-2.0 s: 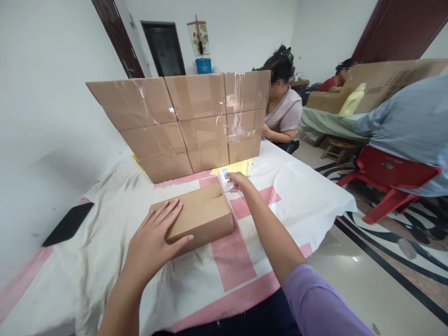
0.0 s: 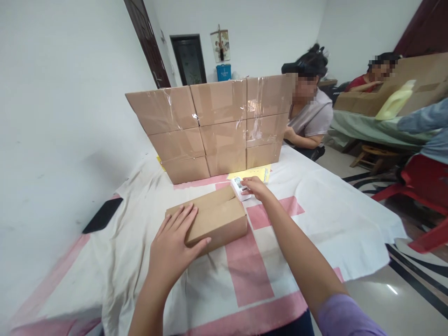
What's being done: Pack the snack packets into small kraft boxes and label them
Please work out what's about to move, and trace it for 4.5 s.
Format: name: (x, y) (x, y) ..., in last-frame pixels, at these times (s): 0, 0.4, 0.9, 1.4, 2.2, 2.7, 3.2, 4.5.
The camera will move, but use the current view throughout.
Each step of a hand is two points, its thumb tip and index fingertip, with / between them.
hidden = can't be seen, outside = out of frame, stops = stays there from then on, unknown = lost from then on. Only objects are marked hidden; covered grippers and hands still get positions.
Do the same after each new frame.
right hand: (237, 183)/(240, 184) (241, 187)/(242, 187) (243, 189)/(244, 188) (244, 190)/(247, 190) (244, 192)/(252, 196) (243, 191)/(250, 195) (243, 192)/(251, 196) (246, 193)/(254, 186)

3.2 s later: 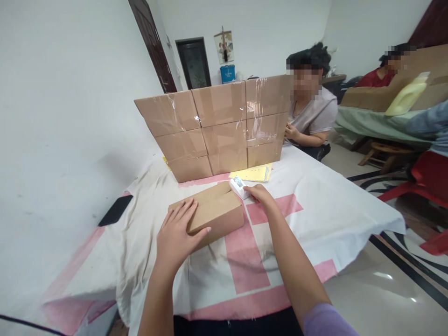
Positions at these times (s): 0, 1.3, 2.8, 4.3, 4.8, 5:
small kraft box: (209, 214) (208, 214) (207, 214) (195, 215) (203, 217) (201, 219)
piece of clear tape: hidden hidden (248, 190) (223, 232) (180, 215) (174, 207)
left hand: (206, 224)/(197, 202) (206, 225)/(196, 203) (206, 225)/(196, 203) (220, 231)/(221, 225) (178, 215)/(179, 217) (176, 204)/(175, 205)
right hand: (243, 189)/(251, 193) (246, 190)/(254, 184) (247, 192)/(251, 192) (225, 237)/(220, 245) (211, 192)/(204, 184) (209, 195)/(205, 194)

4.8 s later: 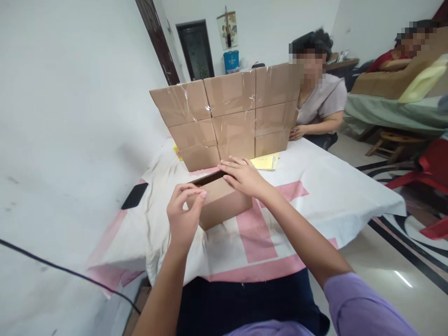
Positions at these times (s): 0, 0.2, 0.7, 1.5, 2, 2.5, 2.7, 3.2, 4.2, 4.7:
small kraft box: (221, 198) (218, 199) (219, 200) (218, 203) (221, 201) (277, 183) (276, 182) (277, 184) (309, 140) (298, 137)
piece of clear tape: (204, 193) (196, 189) (202, 193) (203, 190) (205, 190) (257, 177) (255, 176) (256, 176) (304, 125) hidden
left hand: (202, 193)/(203, 195) (198, 186)/(196, 188) (205, 192)/(201, 190) (206, 187)/(202, 185) (208, 185)/(206, 184) (230, 184)/(233, 182) (248, 189)/(254, 177) (249, 191)/(255, 180) (234, 207)/(234, 211) (185, 189)/(188, 193)
right hand: (226, 177)/(219, 170) (223, 180)/(218, 180) (225, 181)/(219, 179) (226, 185)/(222, 180) (246, 216)/(244, 186) (294, 208)/(301, 182) (290, 207)/(296, 181) (291, 211)/(299, 182) (305, 145)/(319, 139) (287, 147)/(295, 135)

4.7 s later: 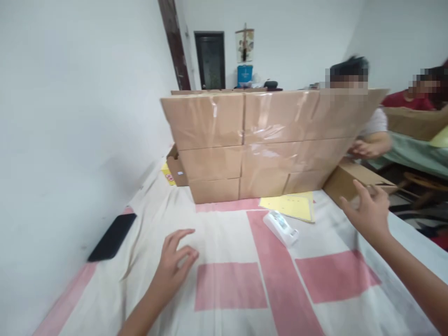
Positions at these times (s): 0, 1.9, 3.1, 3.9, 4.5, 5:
small kraft box: (177, 166) (233, 270) (249, 272) (242, 280) (242, 282) (265, 273)
yellow snack packet: (168, 173) (157, 236) (242, 250) (231, 265) (234, 265) (255, 269)
left hand: (191, 252)/(194, 259) (85, 229)/(128, 217) (199, 262)/(205, 243) (199, 266)/(209, 254) (206, 269)/(216, 247) (169, 276)/(184, 262)
right hand: (337, 196)/(350, 182) (293, 285)/(301, 291) (301, 298)/(310, 299) (302, 298)/(311, 302) (303, 298)/(307, 303) (321, 317)/(299, 277)

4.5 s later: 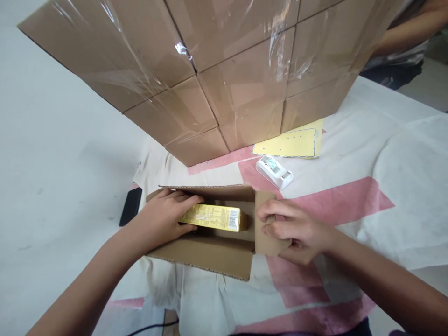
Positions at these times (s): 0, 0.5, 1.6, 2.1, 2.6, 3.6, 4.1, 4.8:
small kraft box: (210, 233) (207, 230) (221, 218) (219, 219) (219, 220) (219, 220) (218, 219) (218, 216)
left hand: (193, 222)/(201, 203) (129, 241)/(147, 226) (191, 228)/(197, 214) (229, 235)/(223, 203) (229, 235)/(222, 205) (228, 235)/(220, 206) (225, 232)/(221, 205) (224, 231)/(220, 203)
right hand: (278, 239)/(277, 244) (284, 259)/(261, 226) (257, 232)/(248, 206) (296, 155)/(288, 162) (280, 169)/(284, 172) (286, 173)/(293, 181) (290, 179)/(295, 182) (287, 179)/(295, 185)

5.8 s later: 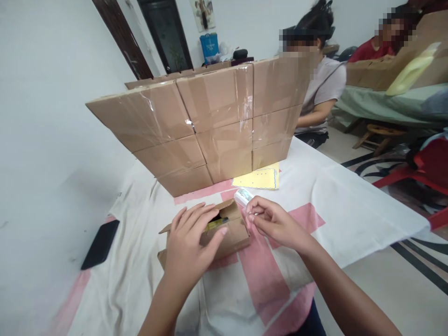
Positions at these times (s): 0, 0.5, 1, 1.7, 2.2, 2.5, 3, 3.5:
yellow snack packet: (216, 224) (207, 226) hidden hidden hidden hidden hidden hidden
piece of clear tape: (247, 216) (217, 222) (218, 224) (221, 225) (224, 221) (224, 219) (223, 226) (212, 225)
left hand: (220, 228)/(218, 215) (202, 224)/(205, 227) (214, 219)/(214, 225) (221, 218)/(218, 224) (223, 221)/(220, 217) (222, 215)/(220, 205) (219, 215)/(219, 204) (149, 213)/(153, 220)
right hand: (246, 217)/(250, 217) (236, 218)/(228, 198) (235, 223)/(225, 222) (240, 223)/(226, 222) (240, 224)/(226, 222) (239, 227)/(226, 223) (232, 254)/(226, 222) (230, 244)/(227, 217)

